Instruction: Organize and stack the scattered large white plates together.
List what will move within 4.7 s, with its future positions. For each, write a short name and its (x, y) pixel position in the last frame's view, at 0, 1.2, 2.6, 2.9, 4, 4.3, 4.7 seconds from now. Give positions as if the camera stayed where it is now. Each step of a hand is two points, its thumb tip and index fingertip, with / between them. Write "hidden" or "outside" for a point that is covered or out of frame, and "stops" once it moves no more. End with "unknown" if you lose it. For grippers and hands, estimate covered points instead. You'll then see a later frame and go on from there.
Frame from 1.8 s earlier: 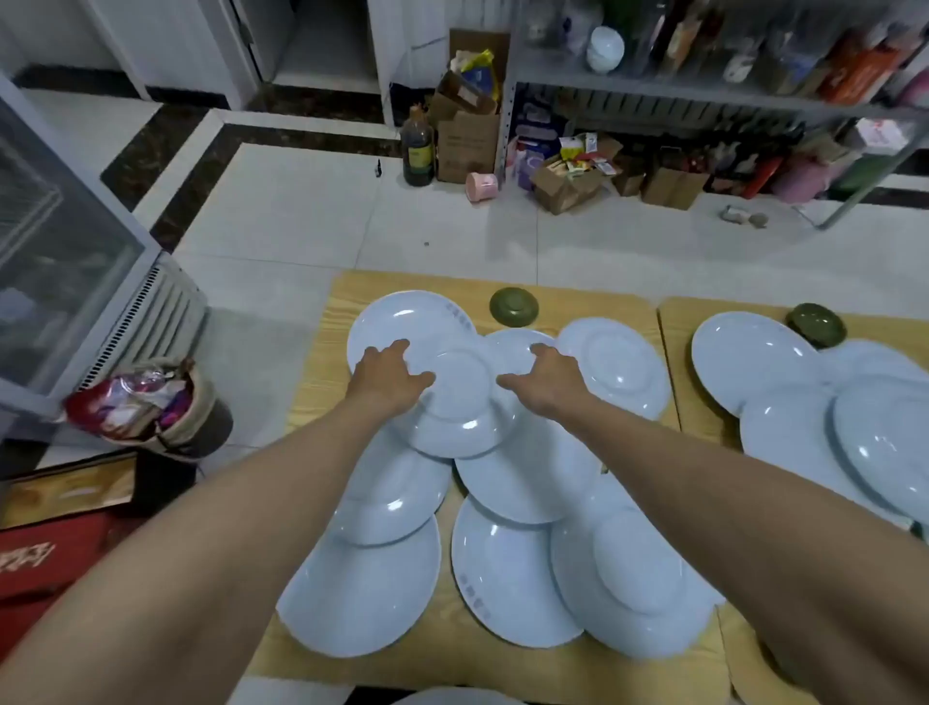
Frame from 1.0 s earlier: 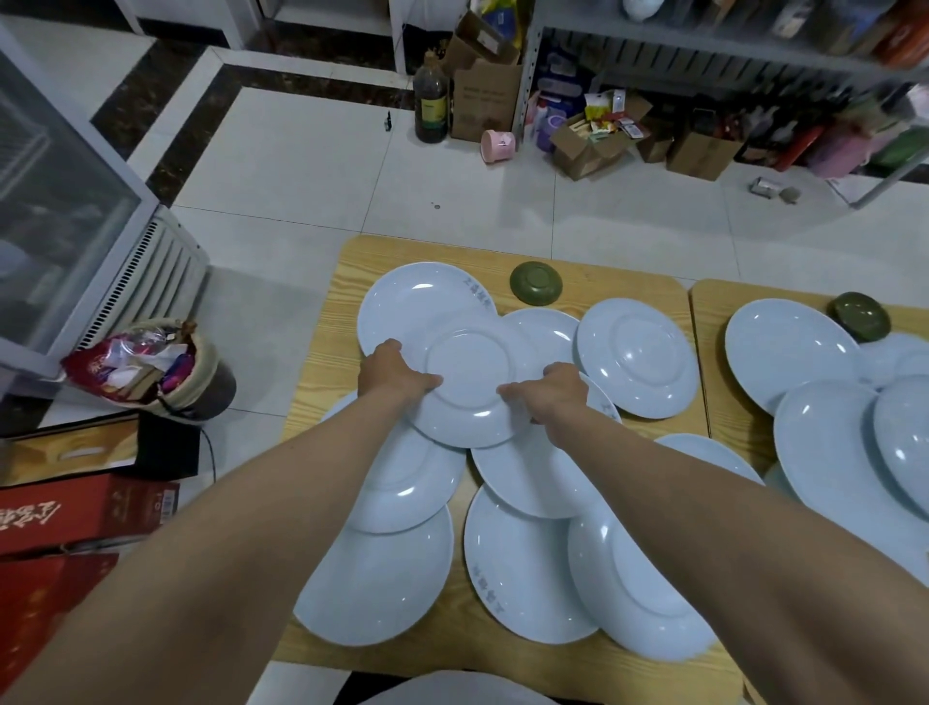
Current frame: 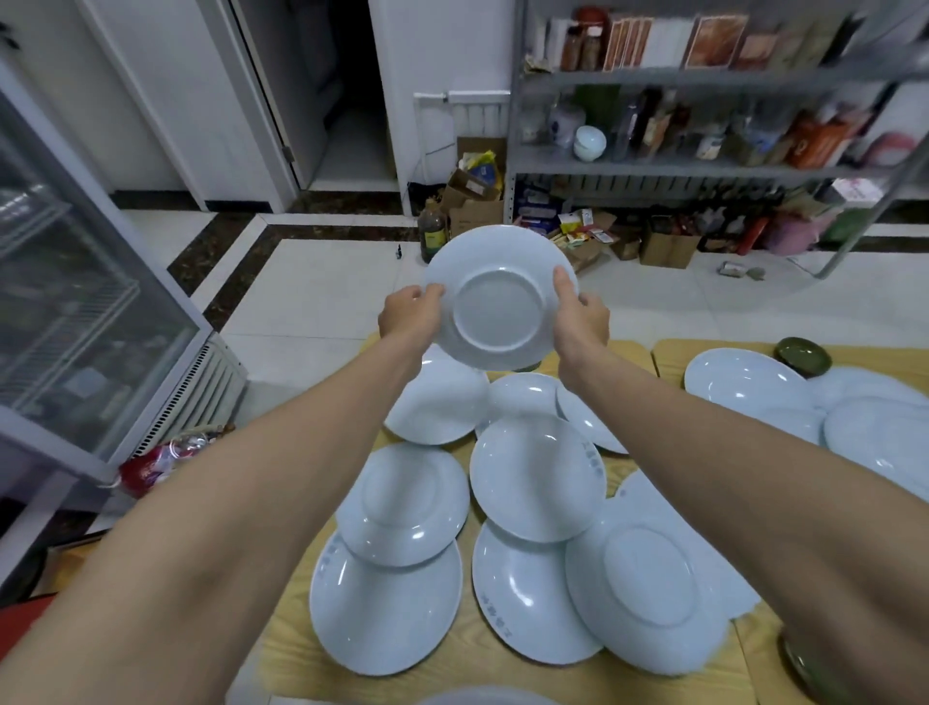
white plate with grey lettering: (499, 298) (611, 365) (576, 398) (550, 457) (487, 613) (494, 609) (505, 617)
white plate with grey lettering: (537, 477) (538, 465) (519, 484) (511, 533) (454, 625) (464, 611) (477, 612)
left hand: (439, 287)/(441, 303) (505, 420)/(480, 385) (472, 520)/(448, 467) (454, 575)/(427, 516) (392, 689)/(367, 614) (404, 670)/(377, 600) (415, 673)/(390, 601)
right hand: (562, 267)/(564, 294) (652, 409)/(676, 380) (625, 446)/(639, 410) (606, 510)/(617, 459) (545, 679)/(575, 615) (554, 667)/(582, 606) (568, 674)/(593, 609)

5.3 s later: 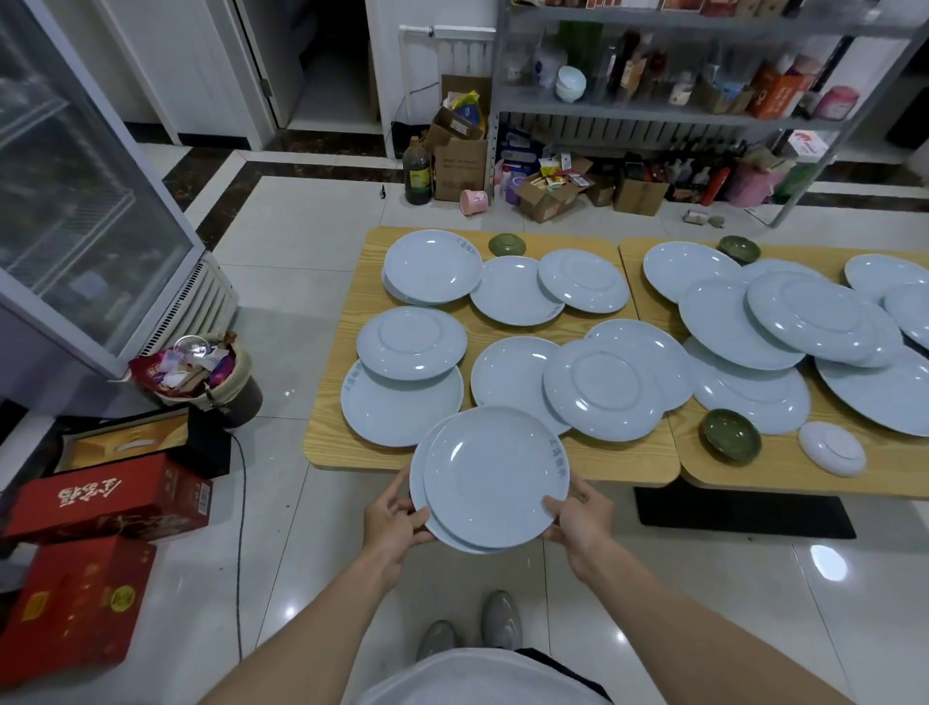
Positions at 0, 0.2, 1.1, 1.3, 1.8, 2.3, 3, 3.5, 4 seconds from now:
white plate with grey lettering: (496, 477) (493, 486) (469, 476) (464, 470) (458, 464) (451, 455) stops
white plate with grey lettering: (475, 484) (473, 495) (452, 485) (449, 478) (448, 474) (444, 466) stops
left hand: (432, 511)/(411, 466) (432, 523)/(408, 479) (411, 514)/(389, 474) (406, 507)/(384, 470) (404, 500)/(382, 467) (394, 489)/(379, 459) (392, 483)/(379, 458) (388, 406)/(368, 381) (405, 351)/(378, 322)
right hand: (543, 504)/(554, 469) (541, 514)/(551, 478) (515, 500)/(524, 461) (512, 493)/(515, 453) (512, 482)/(501, 450) (505, 473)/(494, 445) (501, 479)/(494, 463) (474, 390)/(488, 352) (450, 346)/(458, 302)

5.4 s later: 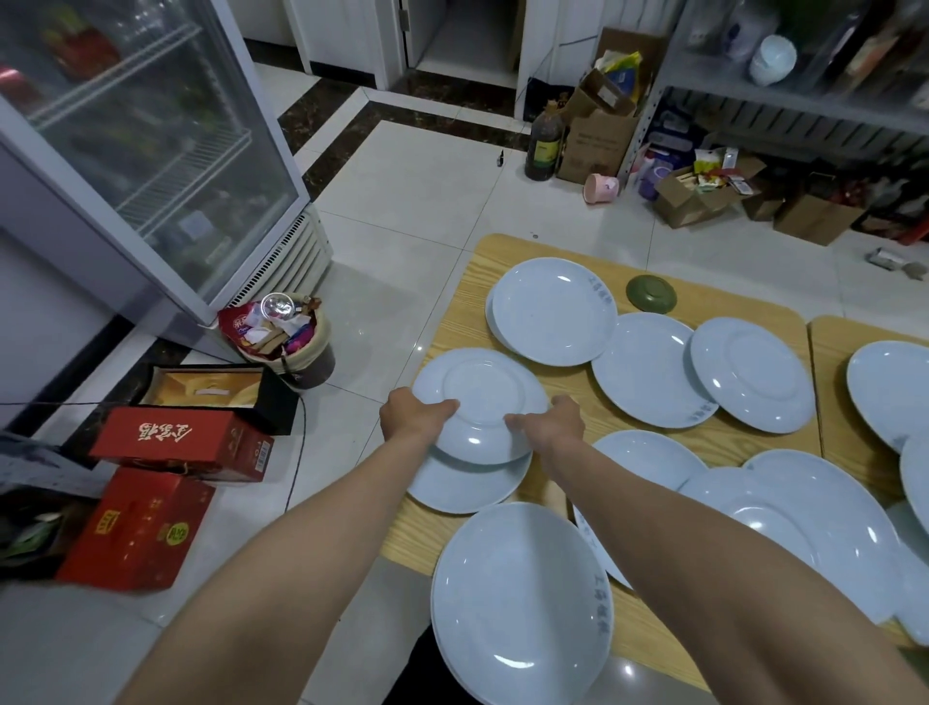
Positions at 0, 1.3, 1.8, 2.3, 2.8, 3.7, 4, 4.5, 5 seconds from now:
white plate with grey lettering: (480, 404) (532, 395) (537, 429) (557, 399) (530, 387) (533, 395) (540, 453) (567, 519) (566, 572)
white plate with grey lettering: (462, 458) (462, 458) (462, 458) (463, 445) (458, 441) (431, 433) (472, 503) (506, 578) (506, 587)
left hand: (459, 399)/(426, 403) (480, 420)/(442, 381) (454, 446)/(473, 410) (430, 451)/(413, 407) (414, 464)/(399, 429) (381, 488)/(346, 445) (414, 556)/(380, 504) (439, 615)/(417, 556) (440, 624)/(423, 566)
right hand: (506, 413)/(548, 401) (636, 374)/(612, 397) (595, 468)/(607, 408) (598, 440)/(636, 398) (566, 421)/(597, 383) (580, 445)/(611, 390) (592, 510)/(624, 445) (617, 592)/(661, 530) (618, 646)/(658, 584)

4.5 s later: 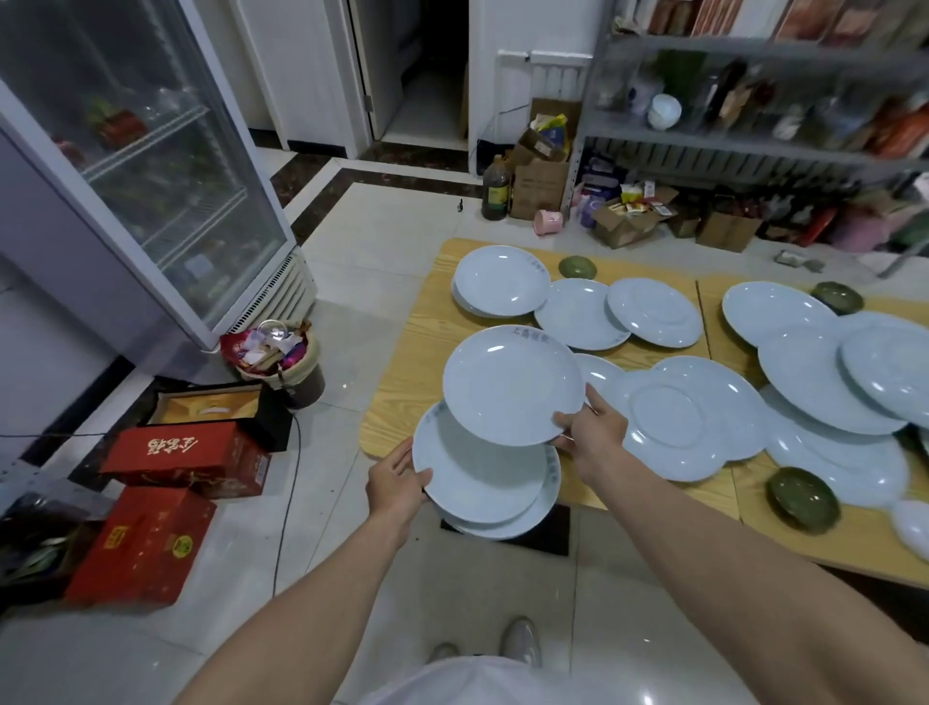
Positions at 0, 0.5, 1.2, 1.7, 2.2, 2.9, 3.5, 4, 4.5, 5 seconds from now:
white plate with grey lettering: (514, 385) (521, 429) (506, 459) (508, 462) (501, 466) (482, 461) (460, 399) (463, 381) (461, 390) (461, 390)
white plate with grey lettering: (480, 459) (481, 468) (484, 470) (487, 473) (485, 474) (481, 464) (458, 397) hidden hidden hidden
left hand: (431, 473)/(411, 440) (432, 481)/(416, 449) (432, 484)/(421, 452) (434, 483)/(423, 451) (437, 483)/(425, 452) (433, 477)/(425, 442) (415, 406)/(409, 380) (416, 376)/(411, 355) (468, 290)/(457, 265) (481, 281)/(467, 258)
right hand: (550, 420)/(580, 386) (558, 464)/(585, 429) (547, 493)/(573, 453) (558, 487)/(575, 445) (550, 491)/(569, 453) (534, 481)/(540, 442) (507, 409)/(504, 385) (509, 383)/(504, 369) (512, 289)/(529, 256) (525, 283)/(541, 261)

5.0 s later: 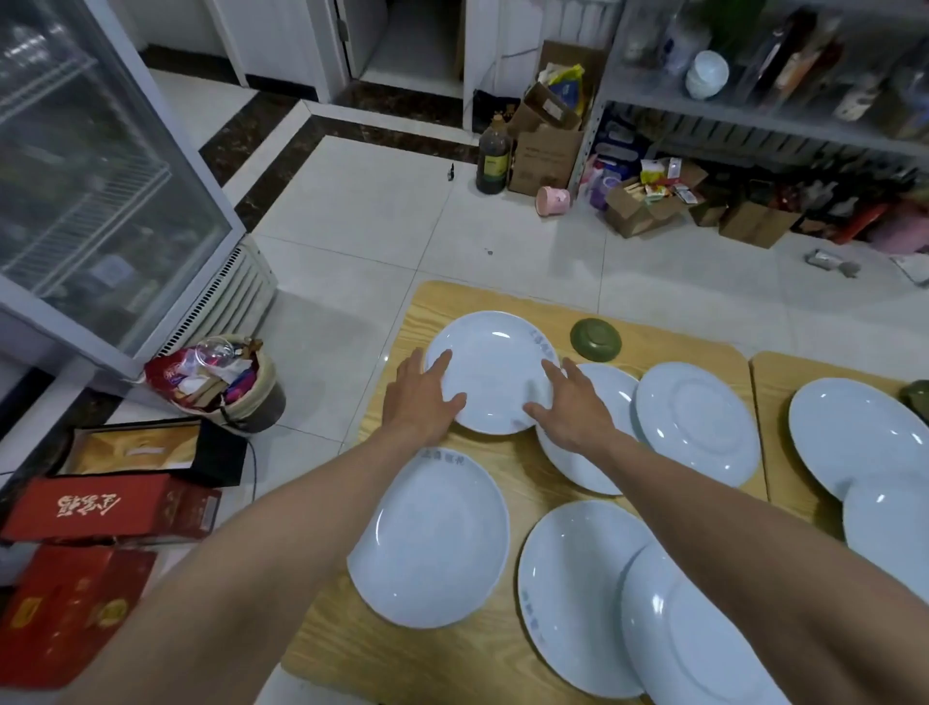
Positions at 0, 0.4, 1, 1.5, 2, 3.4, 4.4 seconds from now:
white plate with grey lettering: (492, 371) (493, 373) (496, 362) (457, 461) (439, 519) (423, 526) (423, 526)
left hand: (462, 391)/(444, 347) (447, 400)/(435, 358) (442, 401)/(434, 350) (393, 437)/(383, 386) (387, 461)/(380, 406) (508, 503)/(512, 434) (729, 483)/(723, 418)
right hand: (525, 400)/(548, 357) (532, 400)/(554, 380) (549, 405)/(566, 366) (510, 511)/(522, 463) (509, 569)/(515, 518) (562, 543)/(607, 472) (786, 496)/(823, 434)

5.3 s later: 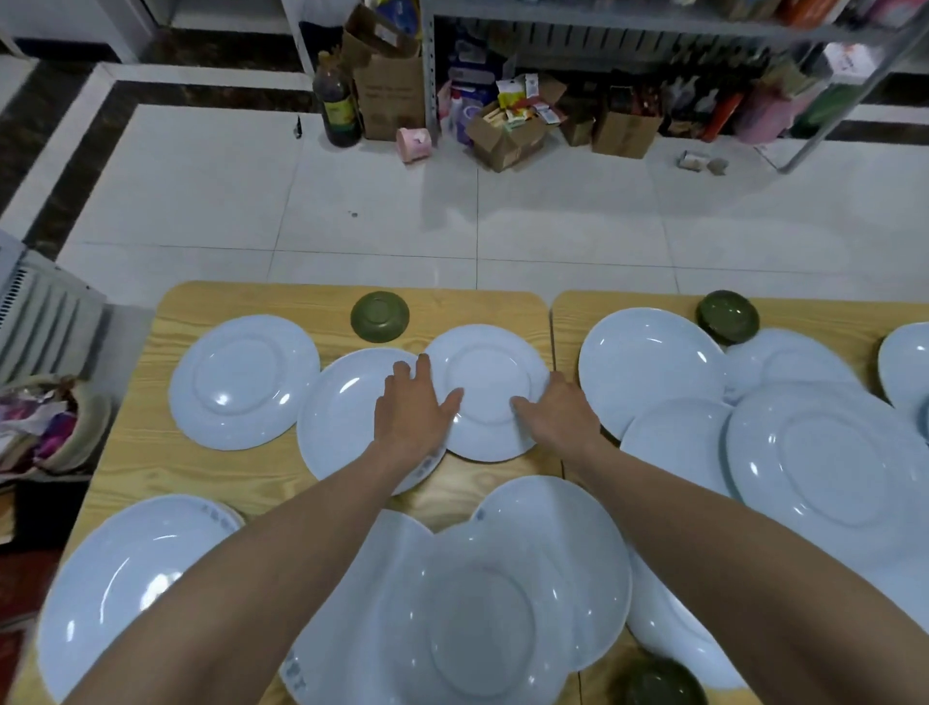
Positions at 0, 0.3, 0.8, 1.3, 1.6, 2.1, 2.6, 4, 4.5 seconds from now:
white plate with grey lettering: (486, 391) (480, 391) (465, 371) (473, 339) (480, 360) (461, 377) (471, 376) (391, 448) (239, 605)
white plate with grey lettering: (369, 420) (369, 420) (369, 420) (369, 420) (369, 420) (369, 420) (378, 424) (325, 477) (199, 617)
left hand: (458, 385)/(424, 357) (452, 376)/(410, 362) (430, 363)/(401, 347) (409, 320)/(389, 297) (402, 339)/(405, 330) (390, 398)/(375, 350) (340, 439)/(317, 403) (266, 553)/(208, 489) outside/(24, 678)
right hand: (514, 394)/(546, 385) (508, 386)/(538, 384) (500, 379)/(515, 370) (568, 315)/(551, 358) (541, 376)/(554, 380) (512, 437)/(527, 396) (505, 441)/(529, 397) (442, 537)/(480, 461) outside/(374, 595)

